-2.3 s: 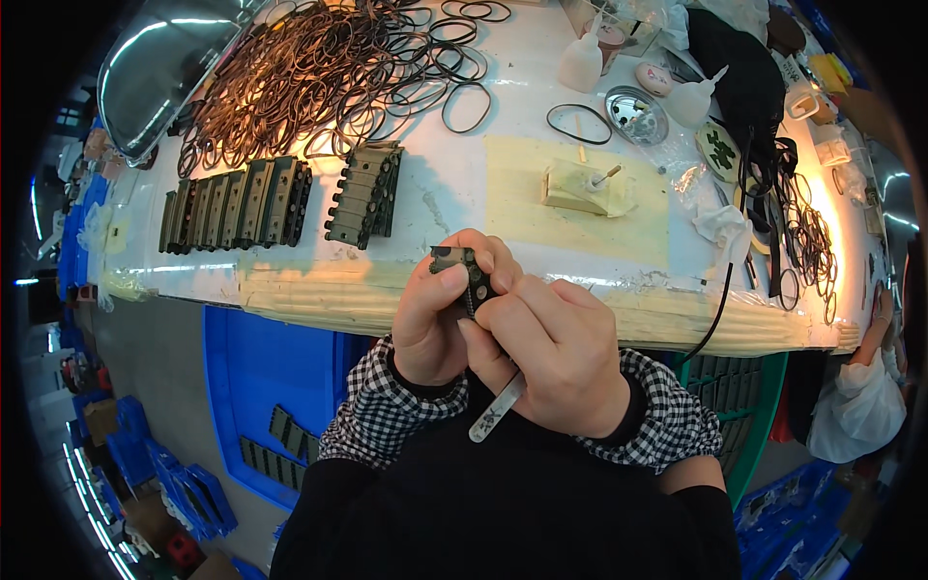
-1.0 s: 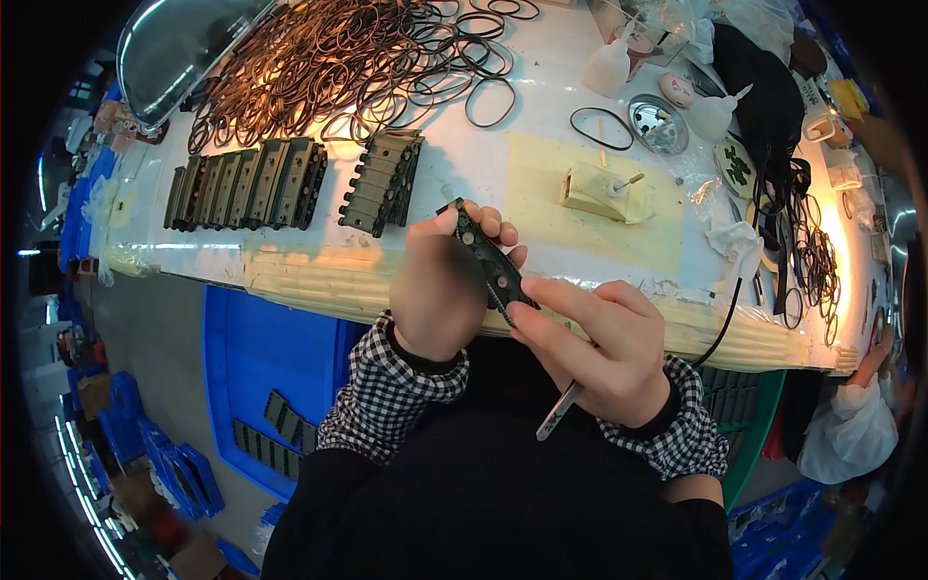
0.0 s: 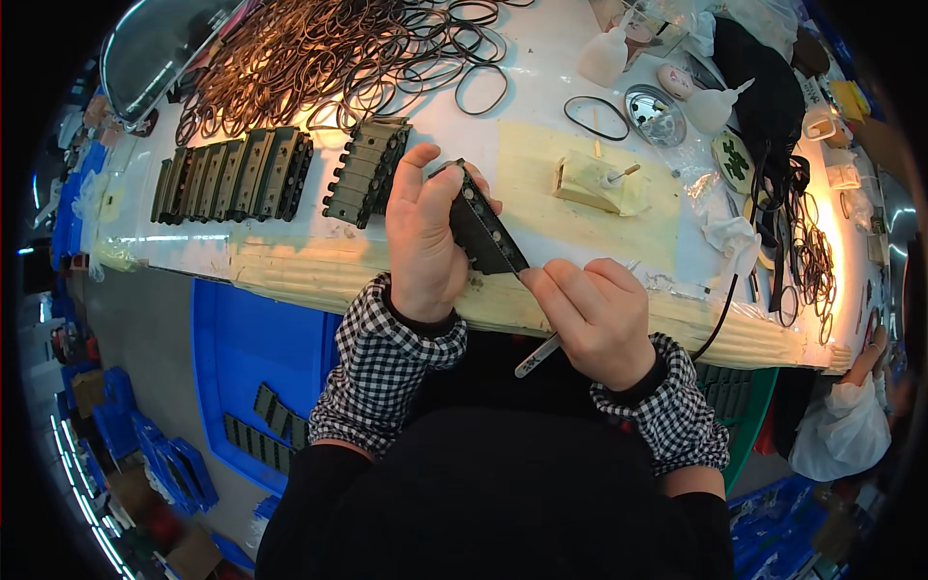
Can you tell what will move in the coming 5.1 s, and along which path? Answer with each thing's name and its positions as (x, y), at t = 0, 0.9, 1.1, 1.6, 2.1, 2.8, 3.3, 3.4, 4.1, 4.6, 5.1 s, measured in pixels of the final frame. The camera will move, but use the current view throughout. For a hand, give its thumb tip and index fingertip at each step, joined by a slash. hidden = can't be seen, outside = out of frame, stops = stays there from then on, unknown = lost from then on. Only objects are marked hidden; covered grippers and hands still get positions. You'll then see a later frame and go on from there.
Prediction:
olive green model tank hull: (483, 225) (480, 225) (480, 225) (480, 225) (480, 227) (475, 227) (473, 245) (475, 248) (492, 247) (486, 256) (459, 243)
metal tweezers: (542, 352) (555, 356) (571, 344) (540, 325) (518, 331) (520, 324) (544, 364) (548, 368) (567, 357) (566, 364) (597, 353)
black rubber track loop: (493, 228) (492, 237) (493, 230) (490, 223) (489, 224) (485, 224) (477, 245) (480, 248) (504, 250) (496, 259) hidden
left hand: (450, 167)/(440, 150) (451, 168)/(437, 149) (448, 169)/(437, 147) (447, 169)/(437, 148) (447, 171)/(438, 148) (444, 172)/(431, 148) (428, 176)/(441, 152) (434, 185)/(446, 156) (450, 205)/(502, 197) (448, 224)/(485, 220) (490, 257)/(480, 244)
right hand: (549, 301)/(537, 274) (537, 299)/(531, 280) (533, 292)/(542, 276) (509, 278)/(533, 258) (505, 276)/(534, 264) (493, 278)/(529, 271) (501, 312)/(516, 292) (501, 324)/(521, 297) (505, 319)/(530, 288) (505, 324)/(527, 293) (538, 303)/(549, 272)

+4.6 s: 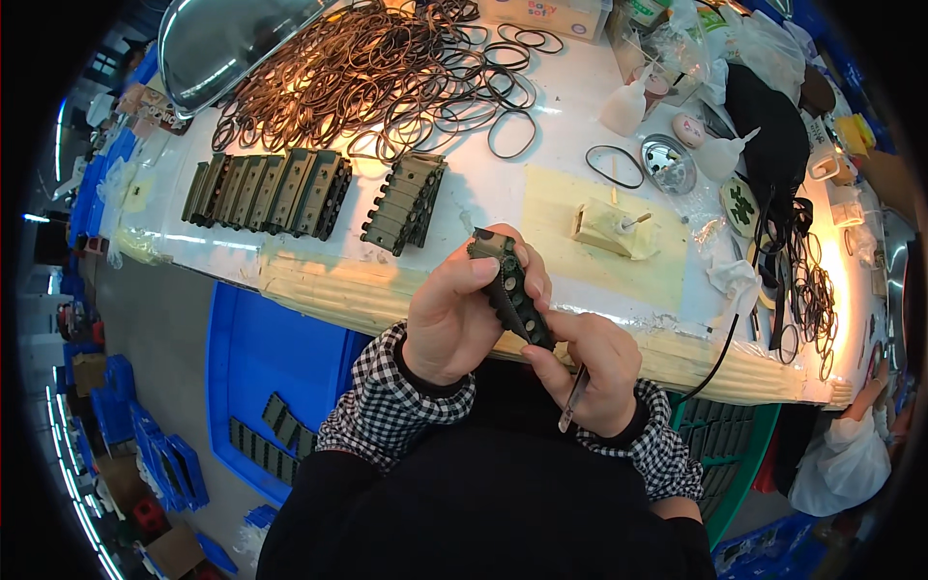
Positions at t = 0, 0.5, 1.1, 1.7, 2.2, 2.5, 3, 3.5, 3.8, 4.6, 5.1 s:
olive green model tank hull: (510, 290) (488, 276) (513, 295) (553, 313) (551, 326) (553, 334) (551, 337) (552, 336) (552, 335) (524, 280) (544, 294)
metal tweezers: (576, 391) (604, 382) (630, 341) (669, 260) (720, 329) (685, 314) (679, 317) (679, 317) (680, 316) (656, 264) (674, 353)
black rubber track loop: (521, 293) hidden hidden (560, 316) (556, 328) (560, 338) (557, 340) (558, 340) (557, 339) hidden hidden
thin glue applicator needle: (637, 222) (637, 222) (637, 222) (637, 222) (640, 251) (607, 278) (600, 278) (605, 277) (606, 278) (636, 221) (603, 295)
left hand: (482, 259)/(513, 257) (516, 291)/(507, 278) (536, 311)/(523, 292) (537, 259)/(556, 281) (536, 274)/(554, 297) (536, 276)/(584, 295) (532, 277)/(585, 296) (531, 277)/(592, 293) (531, 276)/(600, 286) (546, 297)/(542, 280) (561, 316)/(551, 291)
right hand: (522, 353)/(544, 326) (555, 335)/(566, 307) (553, 309)/(557, 301) (643, 225)/(653, 215) (660, 245)/(665, 243) (646, 260)/(626, 258) (638, 260)/(622, 260) (644, 261)/(629, 261) (644, 261)/(630, 260) (647, 218)/(654, 215) (630, 278)/(628, 270)

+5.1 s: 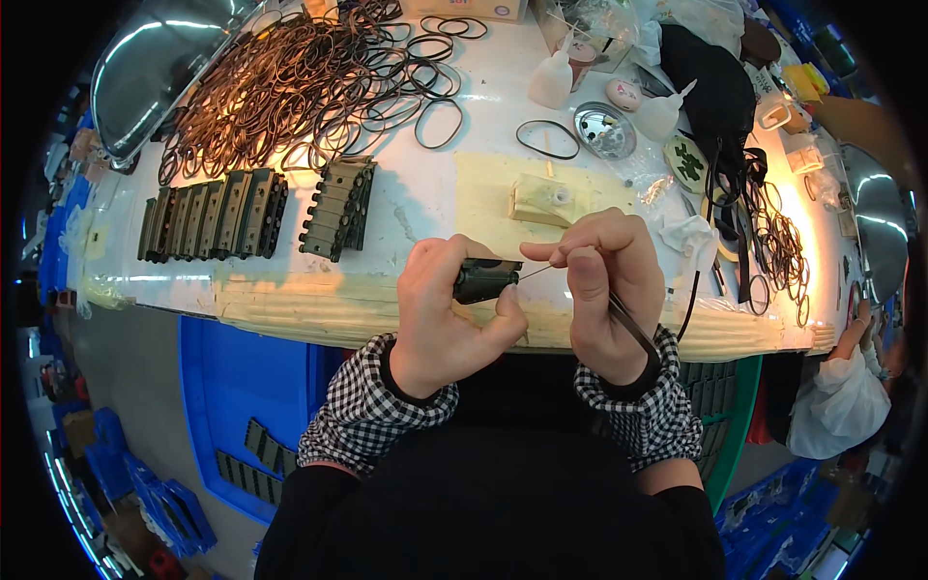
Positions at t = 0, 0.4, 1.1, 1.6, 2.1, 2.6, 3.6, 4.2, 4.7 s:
olive green model tank hull: (486, 278) (485, 280) (473, 278) (455, 276) (456, 283) (475, 303) (474, 292) (485, 312) (502, 327)
metal tweezers: (626, 319) (613, 327) (653, 277) (585, 239) (648, 316) (569, 321) (549, 336) (612, 227) (625, 259)
black rubber track loop: hidden hidden hidden hidden hidden (476, 306) (476, 295) (487, 313) (503, 329)
thin glue applicator needle: (539, 270) (534, 271) (586, 207) (564, 195) (568, 197) (568, 197) (568, 197) (568, 195) (550, 257)
left hand: (507, 298)/(492, 274) (501, 294)/(491, 274) (498, 298)/(484, 274) (479, 294)/(471, 267) (443, 272)/(458, 260) (422, 264)/(460, 266) (430, 256)/(462, 269) (436, 258)/(473, 271) (460, 273)/(518, 277)
right hand: (566, 248)/(564, 241) (542, 261)/(548, 257) (602, 202)/(606, 201) (571, 198)/(576, 191) (626, 242)/(602, 195) (512, 321)/(522, 272) (499, 309)/(503, 287) (579, 207)/(590, 193) (588, 233)/(575, 228)

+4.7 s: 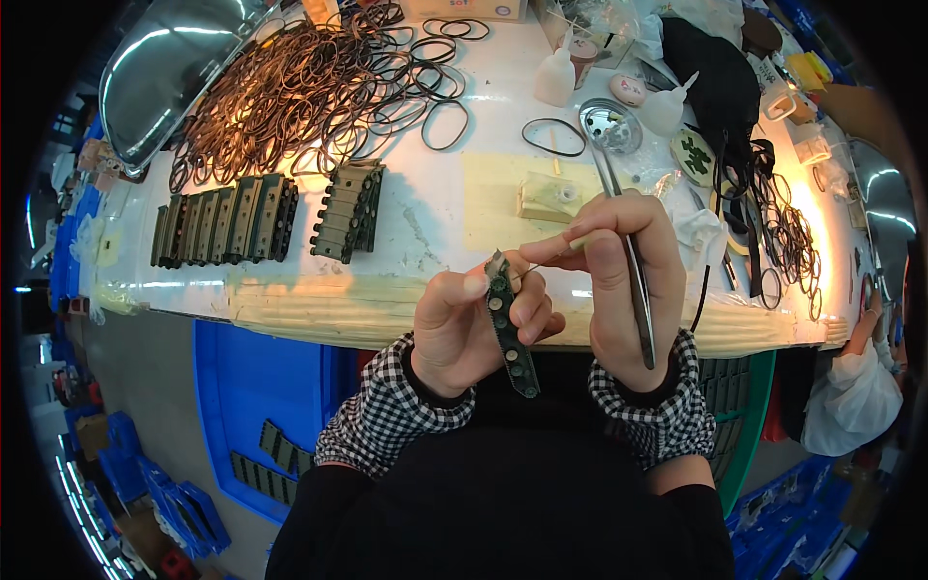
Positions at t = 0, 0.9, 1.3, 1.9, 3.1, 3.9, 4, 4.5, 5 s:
olive green model tank hull: (509, 325) (502, 321) (495, 311) (493, 310) (495, 308) (517, 325) stops
metal tweezers: (629, 254) (644, 229) (644, 246) (578, 509) (680, 288) (630, 261) (629, 261) (625, 262) (645, 252)
black rubber track loop: (510, 326) (504, 323) (497, 313) (495, 311) (496, 310) (520, 327) stops
thin glue applicator needle: (554, 254) (591, 188) (577, 192) (577, 192) (577, 192) (557, 267) (557, 267) (550, 261) (590, 188)
left hand: (466, 272)/(524, 275) (462, 268)/(490, 282) (453, 261)/(478, 272) (448, 261)/(486, 270) (458, 265)/(492, 274) (495, 271)/(555, 251) (496, 273)/(557, 246) (494, 268)/(552, 250) (491, 269)/(519, 277)
right hand: (590, 229)/(578, 224) (614, 181)/(620, 179) (578, 228)/(615, 203) outside/(553, 533) (634, 266)/(627, 247) (584, 245)/(583, 242) (579, 242)/(577, 243) (571, 241)/(574, 242) (610, 182)/(618, 181)

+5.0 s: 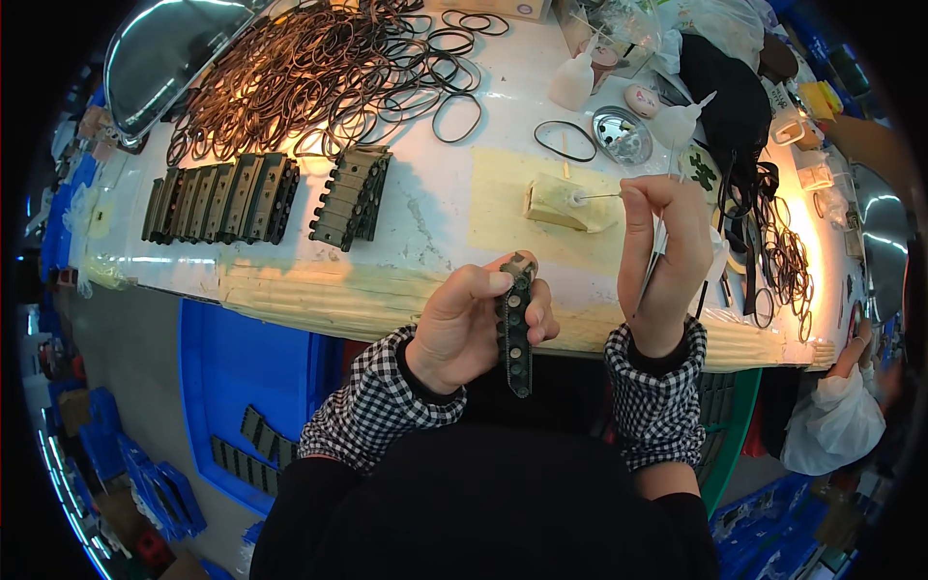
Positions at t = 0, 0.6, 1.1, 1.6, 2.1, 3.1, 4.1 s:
olive green model tank hull: (515, 325) (469, 283) (443, 277) (451, 273) (450, 273) (398, 305) (456, 327)
metal tweezers: (651, 264) (646, 295) hidden hidden hidden (625, 234) (559, 374)
thin glue applicator needle: (603, 196) (586, 186) stops
black rubber track loop: hidden hidden hidden hidden (311, 65) (502, 259) (524, 259)
left hand: (498, 267)/(524, 278) (463, 270)/(464, 260) (428, 247)/(446, 247) (447, 243)/(461, 234) (443, 246)/(461, 238) (352, 285)/(395, 262) (385, 308)/(485, 259)
right hand: (623, 191)/(631, 192) (595, 272)/(589, 205) (440, 58)/(405, 49) (308, 69)/(310, 65) (328, 63)/(316, 59) (535, 245)/(533, 233) (531, 319)/(528, 290)

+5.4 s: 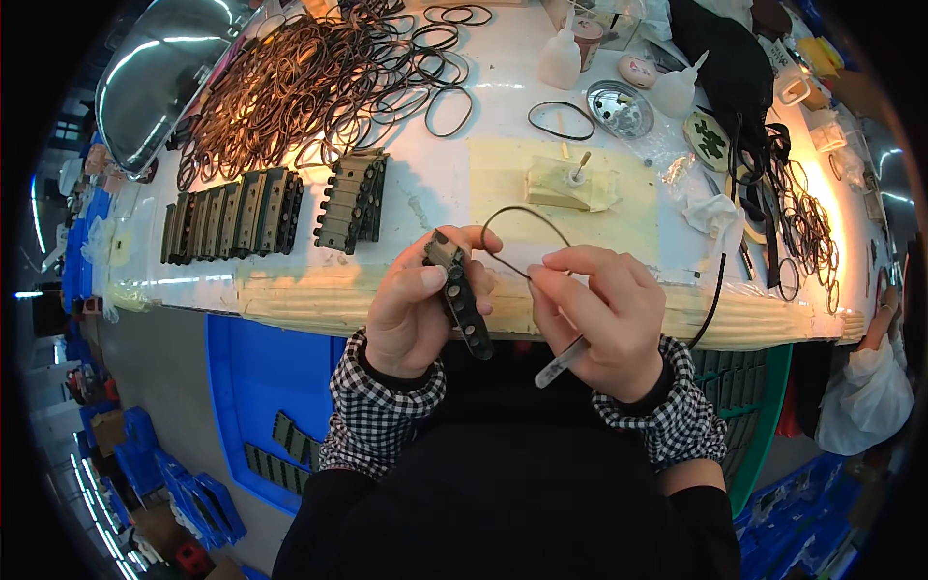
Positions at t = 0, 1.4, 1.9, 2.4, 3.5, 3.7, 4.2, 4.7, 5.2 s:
olive green model tank hull: (460, 294) (462, 267) (483, 272) (488, 269) (484, 262) (488, 268) (490, 276) (470, 248) (466, 244)
metal tweezers: (564, 360) (646, 257) (600, 248) (579, 245) (529, 334) (518, 356) (582, 304) (577, 272) (572, 244)
black rubber track loop: (526, 244) (552, 230) (501, 222) (489, 227) (500, 226) (501, 229) (522, 257) (498, 236) (495, 220)
left hand: (427, 268)/(466, 252) (433, 247)/(456, 211) (495, 282)/(463, 214) (515, 295)/(457, 212) (478, 285)/(479, 218) (473, 289)/(482, 220) (492, 293)/(466, 213) (498, 275)/(439, 206) (494, 268)/(431, 208)
right hand: (550, 300)/(543, 277) (566, 253)/(565, 237) (518, 246)/(519, 243) (502, 252)/(505, 251) (475, 285)/(495, 269) (470, 296)/(490, 280) (504, 267)/(512, 228) (496, 265)/(503, 249) (507, 239)/(506, 243)

